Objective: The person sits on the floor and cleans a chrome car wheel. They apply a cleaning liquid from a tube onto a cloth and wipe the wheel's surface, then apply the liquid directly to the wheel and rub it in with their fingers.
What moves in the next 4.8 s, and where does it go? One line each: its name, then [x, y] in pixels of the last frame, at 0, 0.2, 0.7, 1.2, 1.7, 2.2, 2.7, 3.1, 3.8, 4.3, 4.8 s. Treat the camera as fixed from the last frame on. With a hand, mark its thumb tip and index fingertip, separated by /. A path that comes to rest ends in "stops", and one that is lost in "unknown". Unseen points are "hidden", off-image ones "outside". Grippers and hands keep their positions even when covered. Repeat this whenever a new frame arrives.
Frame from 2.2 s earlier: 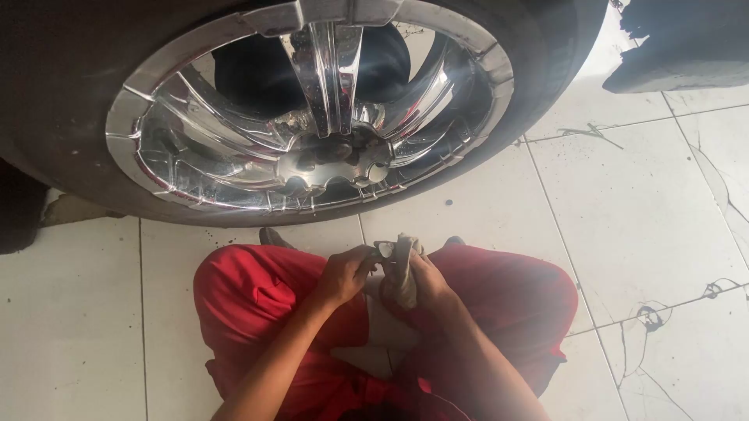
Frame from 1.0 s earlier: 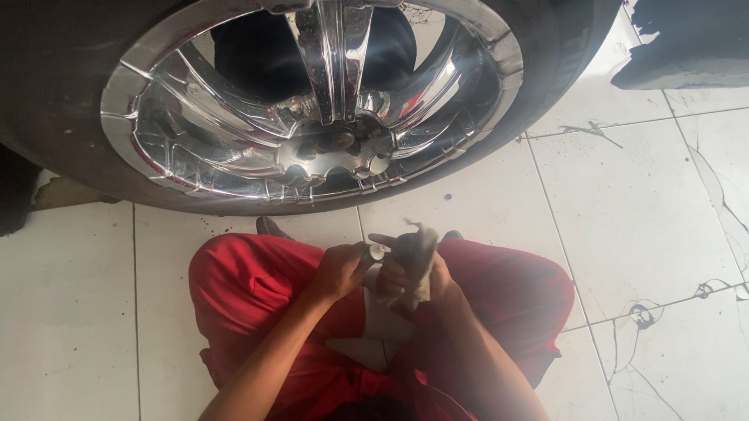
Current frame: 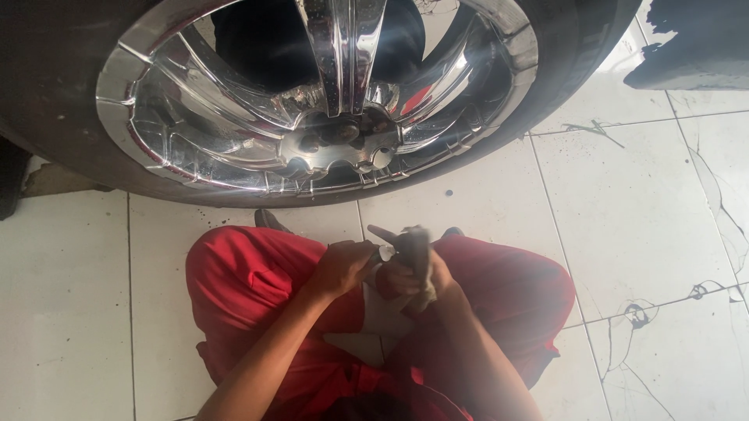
polish tube with white nozzle: [380, 255] [366, 249] [366, 251] [355, 264] [380, 288] [383, 278] [381, 292] [383, 283] [289, 273] [295, 270] [299, 267]
dirty beige cloth: [418, 262] [450, 261] [482, 277] [452, 297] [431, 316] [415, 318] [413, 322] [450, 312] [393, 187] [401, 179] [407, 180]
left hand: [380, 259]/[371, 256] [370, 244]/[365, 251] [370, 251]/[370, 247] [356, 240]/[371, 245] [391, 258]/[409, 268] [383, 242]/[402, 264] [389, 246]/[411, 272] [377, 252]/[400, 255] [269, 244]/[298, 250] [277, 242]/[307, 250] [282, 237]/[310, 248]
right hand: [409, 254]/[390, 257] [435, 247]/[387, 234] [444, 238]/[422, 225] [448, 296]/[437, 270] [418, 338]/[458, 376] [390, 332]/[410, 373] [446, 388]/[430, 409] [467, 293]/[421, 279] [421, 164]/[401, 161] [419, 158]/[401, 145] [400, 160]/[407, 144]

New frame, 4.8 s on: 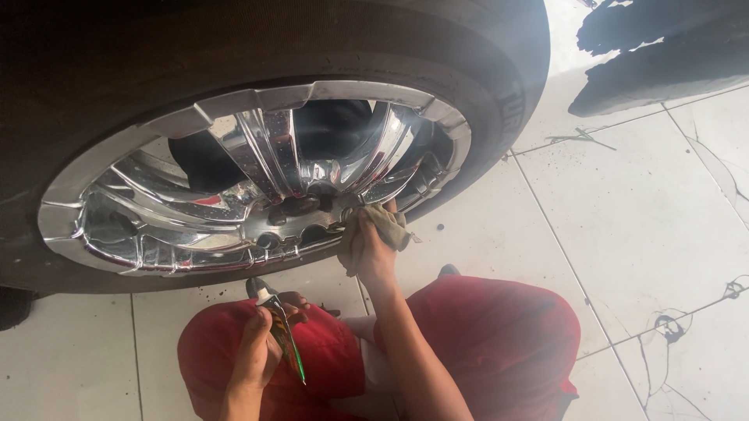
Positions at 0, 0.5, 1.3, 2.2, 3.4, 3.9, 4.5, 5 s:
dirty beige cloth: [374, 232] [379, 230] [370, 228] [377, 223] [381, 226] [374, 228] [395, 213] [394, 215]
right hand: [364, 214]/[369, 196] [388, 209]/[379, 197] [366, 215]/[380, 192] [393, 205]/[372, 200] [396, 201]/[373, 191] [379, 219]/[373, 201] [414, 189]/[394, 173] [418, 186]/[402, 168]

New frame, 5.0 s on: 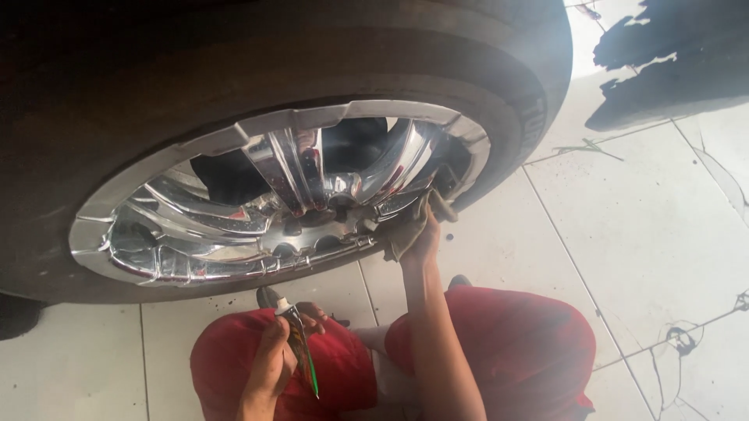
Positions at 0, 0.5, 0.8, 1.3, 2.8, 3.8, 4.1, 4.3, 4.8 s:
dirty beige cloth: [408, 222] [411, 218] [410, 220] [404, 229] [409, 222] [391, 216] [393, 221] [391, 218] [387, 214]
right hand: [433, 193]/[417, 176] [431, 191]/[412, 177] [425, 197]/[410, 183] [420, 206]/[407, 192] [429, 191]/[410, 176] [397, 196]/[389, 194] [398, 200]/[399, 190] [401, 199]/[405, 190] [395, 193]/[401, 184]

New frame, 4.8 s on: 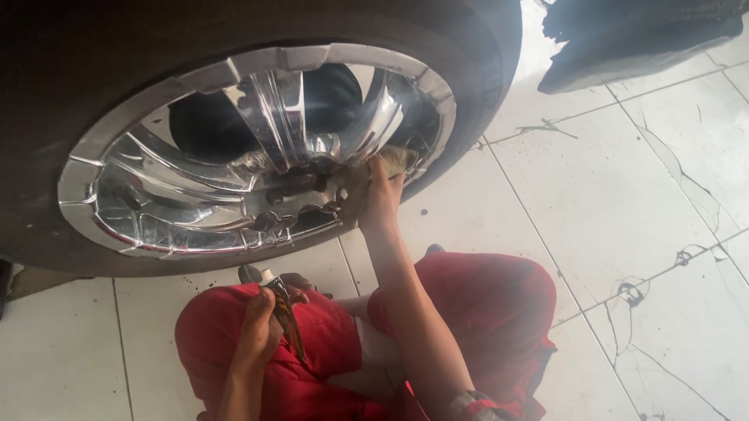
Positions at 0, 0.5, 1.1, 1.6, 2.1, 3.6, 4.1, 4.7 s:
polish tube with white nozzle: [284, 313] [286, 311] [288, 307] [285, 314] [282, 317] [295, 308] stops
dirty beige cloth: [367, 181] [353, 185] [354, 181] [362, 186] [367, 185] [406, 136] [421, 123] [430, 126]
left hand: [265, 291]/[297, 295] [266, 287]/[296, 291] [268, 284]/[299, 290] [266, 292]/[297, 295] [264, 295]/[295, 299] [278, 282]/[306, 276] [282, 280]/[310, 285] [282, 282]/[308, 283]
right hand: [374, 159]/[380, 153] [357, 171]/[370, 150] [366, 166]/[376, 152] [374, 169]/[370, 159] [380, 168]/[371, 159] [402, 122]/[401, 115] [408, 115]/[416, 106] [410, 115]/[430, 117]

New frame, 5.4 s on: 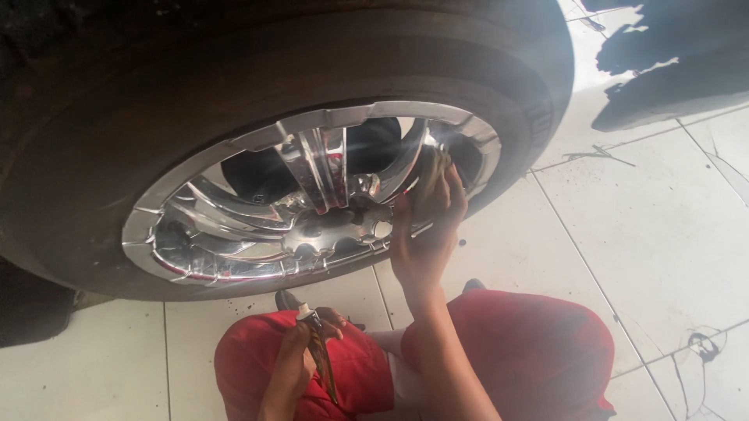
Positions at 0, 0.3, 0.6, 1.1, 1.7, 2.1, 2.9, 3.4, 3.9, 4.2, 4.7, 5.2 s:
polish tube with white nozzle: [320, 350] [319, 353] [318, 353] [319, 351] [320, 353] [319, 355] [334, 324] [290, 233] [304, 241] [310, 237] [317, 237] [323, 237]
dirty beige cloth: [429, 184] [434, 166] [422, 182] [431, 180] [422, 186] [428, 180] [401, 175] [414, 154] [372, 192] [357, 202] [280, 246] [394, 153]
left hand: [302, 322]/[333, 322] [301, 326]/[333, 336] [300, 328]/[333, 337] [302, 327]/[334, 337] [303, 330]/[335, 339] [303, 328]/[333, 339] [345, 324]/[343, 308] [309, 230]/[288, 218] [315, 250]/[288, 236] [312, 249]/[293, 238] [317, 250]/[314, 225] [324, 252]/[308, 239]
right hand: [403, 199]/[455, 170] [398, 179]/[462, 137] [385, 208]/[426, 177] [394, 190]/[444, 155] [386, 204]/[441, 170] [385, 204]/[440, 168] [394, 215]/[397, 173] [418, 219]/[402, 174] [376, 231]/[372, 190] [351, 256]/[354, 189] [286, 283]/[289, 226] [380, 157]/[381, 151]

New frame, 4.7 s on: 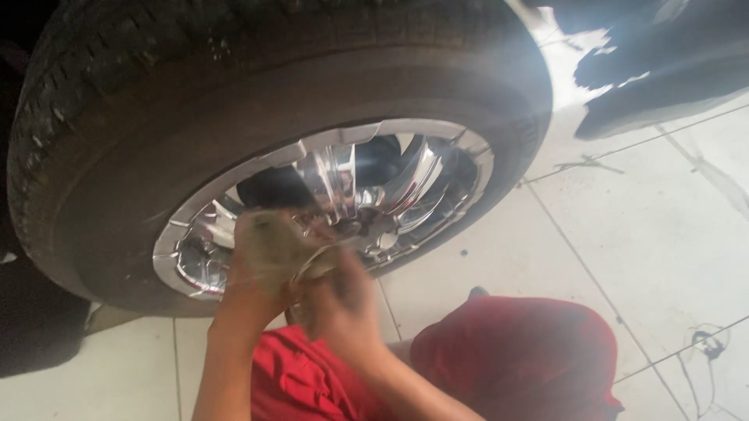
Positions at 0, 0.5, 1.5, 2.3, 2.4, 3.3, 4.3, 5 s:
polish tube with white nozzle: [319, 244] [324, 244] [321, 242] [324, 235] [325, 238] [318, 243] [326, 247] [340, 247]
dirty beige cloth: [287, 251] [385, 161] [355, 172] [357, 205] [359, 206] [426, 204] [436, 221] [446, 222]
left hand: [320, 256]/[316, 233] [326, 258]/[310, 247] [326, 254]/[312, 245] [319, 249]/[309, 238] [320, 247]/[310, 239] [325, 251]/[311, 238] [338, 242]/[310, 237] [352, 245]/[323, 247]
right hand: [295, 284]/[294, 234] [373, 166]/[373, 161] [338, 216]/[330, 179] [334, 248]/[334, 209] [329, 246]/[335, 202] [424, 215]/[433, 181] [433, 229]/[425, 221] [442, 218]/[434, 219]

